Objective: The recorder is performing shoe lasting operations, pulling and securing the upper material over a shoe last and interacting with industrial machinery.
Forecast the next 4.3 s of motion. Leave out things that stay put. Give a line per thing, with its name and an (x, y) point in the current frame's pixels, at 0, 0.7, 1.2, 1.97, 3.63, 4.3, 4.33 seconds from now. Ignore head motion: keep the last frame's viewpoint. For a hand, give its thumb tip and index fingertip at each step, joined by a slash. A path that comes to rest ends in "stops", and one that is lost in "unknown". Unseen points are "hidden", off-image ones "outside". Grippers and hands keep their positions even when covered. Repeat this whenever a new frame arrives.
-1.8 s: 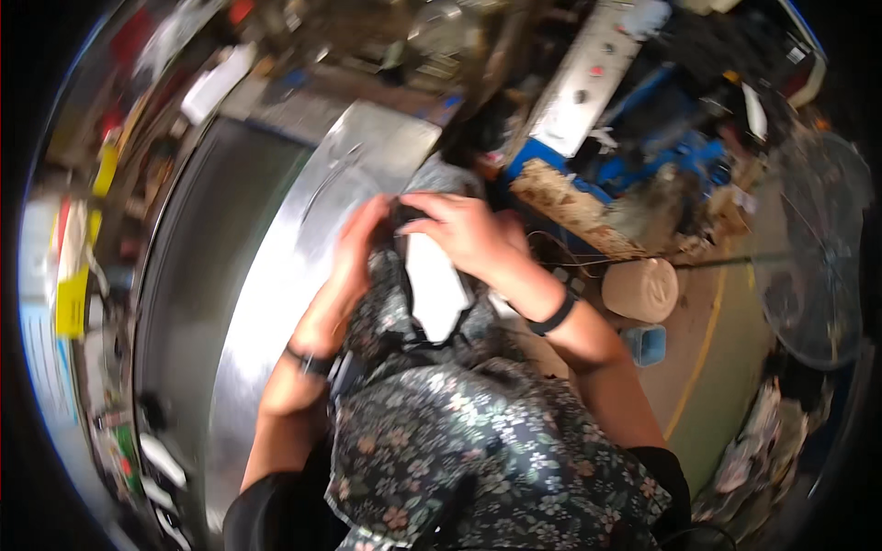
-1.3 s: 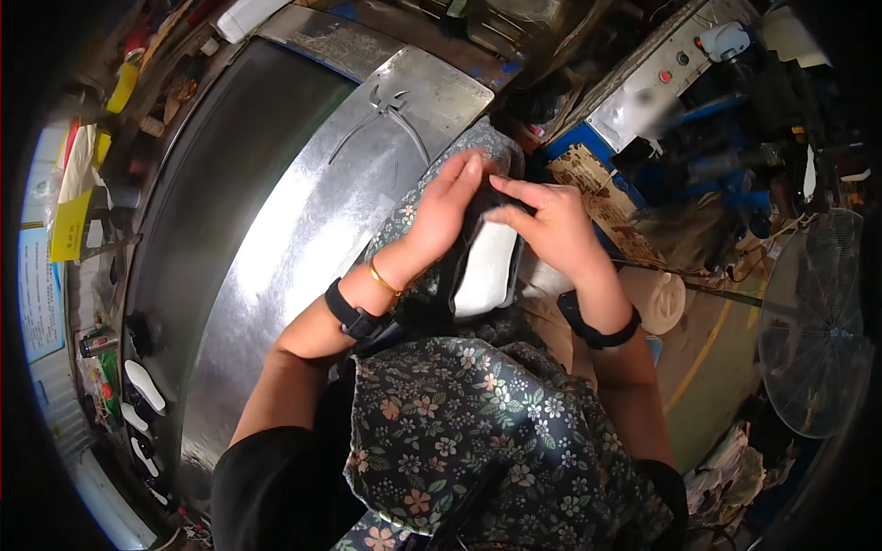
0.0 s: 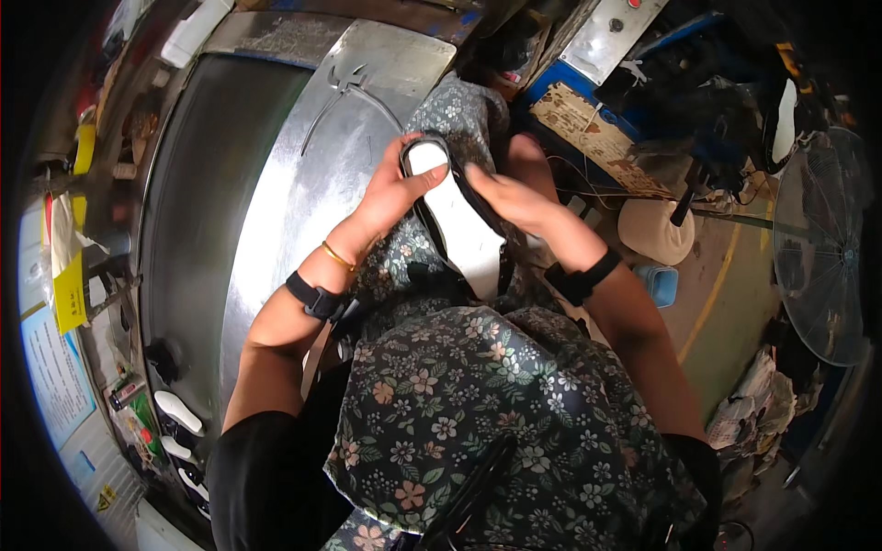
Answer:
black shoe on last with white insole: (459, 225) (423, 201) (436, 199) (416, 218) (451, 220) (437, 211) (433, 214)
metal lasting pliers: (345, 99) (345, 99) (345, 99) (345, 99) (469, 198) (435, 157) (437, 161)
left hand: (442, 168)/(428, 140) (395, 134)/(386, 149) (386, 141)/(408, 131) (361, 125)/(385, 134) (424, 129)/(441, 138) (432, 185)/(411, 128) (430, 188)/(409, 130)
right hand: (474, 176)/(462, 189) (423, 177)/(453, 148) (446, 197)/(459, 158) (429, 123)/(427, 136) (488, 238)/(507, 240) (446, 195)/(461, 205) (446, 197)/(462, 207)

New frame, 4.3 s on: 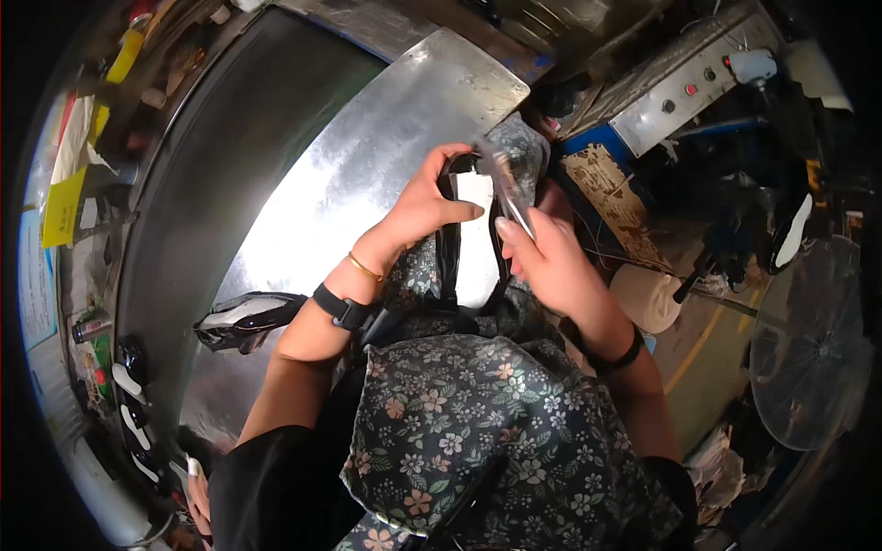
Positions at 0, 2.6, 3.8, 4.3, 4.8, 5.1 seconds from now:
black shoe on last with white insole: (473, 234) (331, 180) (814, 224) (798, 202) (804, 186) (817, 222)
black shoe on last with white insole: (790, 231) (522, 194) outside stops
black shoe on last with white insole: (248, 318) (248, 318) (248, 318) (248, 318) (243, 302) (380, 208)
metal lasting pliers: (506, 189) (413, 105) stops
left hand: (478, 209)/(471, 148) (347, 207)/(301, 194) (441, 247)/(449, 207) (382, 250)/(381, 217) (264, 280)/(221, 312) (382, 304)/(329, 221)
right hand: (498, 222)/(505, 235) (619, 183)/(592, 154) (792, 219)/(810, 213) (775, 211)/(785, 196) (770, 167)/(777, 155) (517, 148)/(516, 110)

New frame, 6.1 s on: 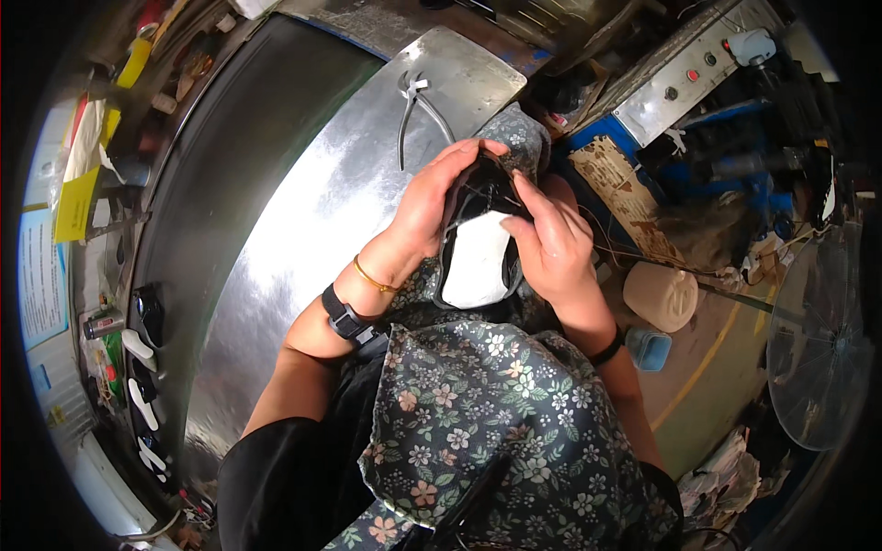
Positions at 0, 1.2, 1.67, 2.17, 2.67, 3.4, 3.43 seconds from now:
black shoe on last with white insole: (480, 241) (512, 255) (518, 279) (491, 229) (484, 235) (456, 217) (452, 219)
left hand: (470, 147)/(501, 153) (497, 150)/(516, 162) (529, 168)/(547, 192) (501, 165)/(497, 138) (497, 182)/(489, 159) (452, 142)/(434, 169) (449, 141)/(429, 165)
right hand: (504, 218)/(519, 180) (520, 223)/(540, 185) (534, 244)/(546, 223) (518, 212)/(520, 219) (496, 212)/(505, 226) (465, 186)/(499, 171) (464, 182)/(496, 169)

